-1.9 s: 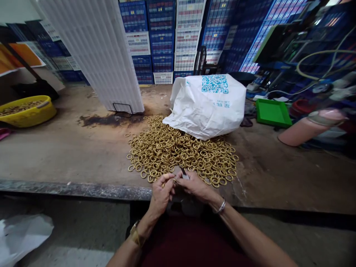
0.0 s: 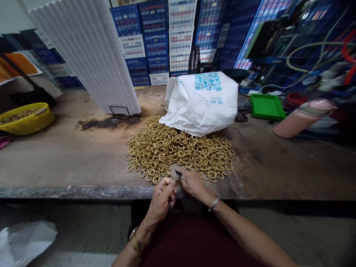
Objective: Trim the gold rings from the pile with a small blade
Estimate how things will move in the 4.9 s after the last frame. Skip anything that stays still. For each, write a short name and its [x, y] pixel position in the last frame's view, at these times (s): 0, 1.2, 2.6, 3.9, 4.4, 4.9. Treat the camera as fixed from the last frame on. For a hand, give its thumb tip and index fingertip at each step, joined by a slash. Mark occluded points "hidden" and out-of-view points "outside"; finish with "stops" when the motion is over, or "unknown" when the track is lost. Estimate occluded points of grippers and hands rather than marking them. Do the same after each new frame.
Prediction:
small blade with gray handle: [180, 174] [187, 169] [186, 187] [197, 177] [194, 176] [192, 177]
gold ring: hidden [177, 177] [180, 186] hidden hidden hidden
left hand: [173, 181]/[173, 187] [177, 182]/[177, 177] [181, 189]/[179, 193] [180, 184]/[178, 181] [184, 184]/[186, 186] [184, 185]/[183, 189]
right hand: [183, 179]/[179, 177] [179, 173]/[179, 172] [189, 190]/[185, 190] [190, 180]/[191, 180] [186, 178]/[187, 181] [185, 179]/[186, 184]

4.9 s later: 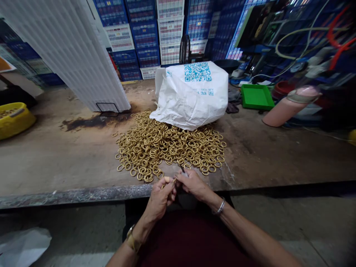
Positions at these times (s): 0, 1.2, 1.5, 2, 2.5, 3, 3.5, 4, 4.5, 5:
small blade with gray handle: [184, 172] [189, 170] [188, 169] [188, 167] [190, 166] [186, 169] [182, 173] [184, 171] [177, 183] [162, 174]
gold ring: [175, 180] [173, 209] hidden hidden hidden hidden hidden hidden hidden hidden
gold ring: hidden hidden hidden hidden [180, 174] [178, 178] [174, 182] [174, 179] [169, 182] [159, 192]
handful of gold rings: [162, 187] [161, 210] hidden hidden hidden hidden hidden hidden hidden hidden
left hand: [175, 181]/[174, 186] [174, 215]/[171, 218] [175, 203]/[176, 207] [185, 217]/[190, 211] [177, 179]/[181, 170] [175, 180]/[178, 179] [175, 181]/[176, 188] [171, 181]/[173, 186] [170, 181]/[170, 187] [156, 191]/[157, 195]
right hand: [176, 175]/[178, 180] [189, 171]/[188, 167] [187, 170]/[189, 167] [188, 169]/[187, 166] [183, 174]/[184, 173] [179, 174]/[178, 175] [174, 177]/[177, 181] [177, 175]/[177, 180] [178, 185]/[175, 188] [163, 176]/[162, 171]

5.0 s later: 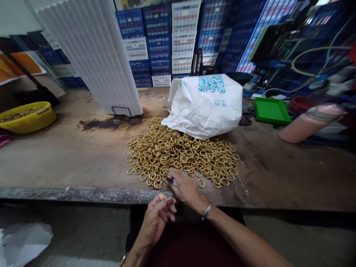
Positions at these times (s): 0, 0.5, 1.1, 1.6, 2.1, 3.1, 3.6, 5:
small blade with gray handle: [172, 181] [187, 172] [187, 178] [182, 187] [179, 176] [180, 174] [183, 181] [189, 189]
gold ring: hidden [177, 178] [178, 186] [175, 186] [177, 194] hidden hidden hidden
gold ring: hidden hidden hidden hidden hidden [170, 181] [171, 187] [179, 192]
handful of gold rings: hidden hidden hidden hidden hidden hidden [168, 210] [175, 208]
left hand: [168, 199]/[168, 203] [170, 186]/[171, 189] [179, 185]/[179, 193] [175, 183]/[176, 191] [173, 194]/[175, 202] [166, 186]/[167, 184] [167, 192]/[168, 190] [179, 190]/[177, 196]
right hand: [173, 183]/[171, 178] [181, 177]/[179, 173] [178, 181]/[181, 185] [182, 189]/[181, 193] [180, 181]/[177, 180] [170, 181]/[174, 182] [171, 186]/[177, 187] [185, 191]/[185, 196]

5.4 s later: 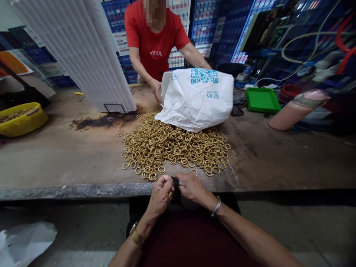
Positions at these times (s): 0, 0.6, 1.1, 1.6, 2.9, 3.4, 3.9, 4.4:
small blade with gray handle: [178, 182] [164, 167] [177, 160] [180, 160] [174, 174] [176, 169] [183, 164] [187, 162]
gold ring: [171, 181] [159, 186] hidden hidden hidden hidden hidden hidden
gold ring: hidden hidden [168, 166] [170, 170] [168, 173] [170, 177] hidden hidden
handful of gold rings: [170, 194] [154, 196] [158, 191] hidden hidden hidden [165, 189] hidden
left hand: [171, 178]/[170, 185] [157, 182]/[160, 185] [161, 176]/[161, 181] [169, 172]/[170, 168] [168, 171]/[169, 175] [171, 176]/[170, 182] [167, 174]/[170, 174] [172, 170]/[172, 173]
right hand: [180, 184]/[177, 185] [165, 170]/[165, 168] [172, 165]/[171, 164] [173, 167]/[172, 166] [177, 176]/[174, 179] [180, 174]/[176, 172] [184, 167]/[184, 160] [184, 163]/[183, 163]

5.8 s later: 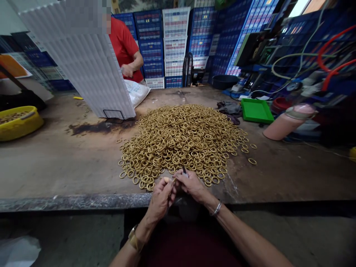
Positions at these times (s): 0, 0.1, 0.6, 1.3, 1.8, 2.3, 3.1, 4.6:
small blade with gray handle: [185, 172] [185, 174] [176, 186] [182, 172] [187, 171] [183, 173] [182, 176] [172, 171]
gold ring: hidden hidden hidden hidden [177, 176] [173, 178] [173, 185] hidden
handful of gold rings: hidden hidden hidden [165, 201] [167, 191] hidden hidden [162, 201]
left hand: [172, 180]/[173, 187] [171, 180]/[172, 187] [171, 182]/[171, 188] [170, 188]/[169, 188] [172, 178]/[170, 180] [172, 179]/[172, 180] [173, 186]/[173, 191] [166, 187]/[167, 185]
right hand: [176, 175]/[175, 178] [176, 177]/[176, 180] [179, 188]/[175, 191] [188, 176]/[183, 172] [181, 173]/[180, 176] [174, 175]/[177, 179] [175, 181]/[176, 184] [173, 172]/[175, 170]

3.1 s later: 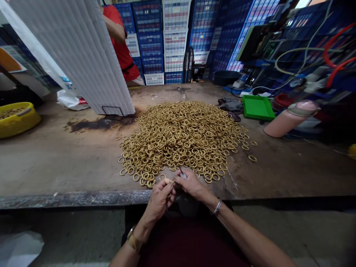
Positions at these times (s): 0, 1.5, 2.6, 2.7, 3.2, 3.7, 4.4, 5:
small blade with gray handle: [182, 173] [173, 168] [178, 172] [180, 172] [181, 172] [182, 172] [177, 182] [172, 184]
gold ring: hidden hidden [170, 173] [170, 173] [171, 172] [173, 177] [171, 180] [166, 181]
left hand: [174, 183]/[174, 188] [166, 185]/[168, 183] [167, 173]/[168, 176] [168, 174]/[168, 174] [171, 176]/[174, 179] [172, 177]/[173, 184] [170, 178]/[172, 186] [167, 181]/[168, 187]
right hand: [176, 178]/[177, 181] [173, 169]/[176, 167] [174, 173]/[172, 170] [174, 174]/[173, 172] [173, 172]/[175, 176] [174, 173]/[174, 177] [177, 183]/[175, 187] [175, 186]/[173, 189]

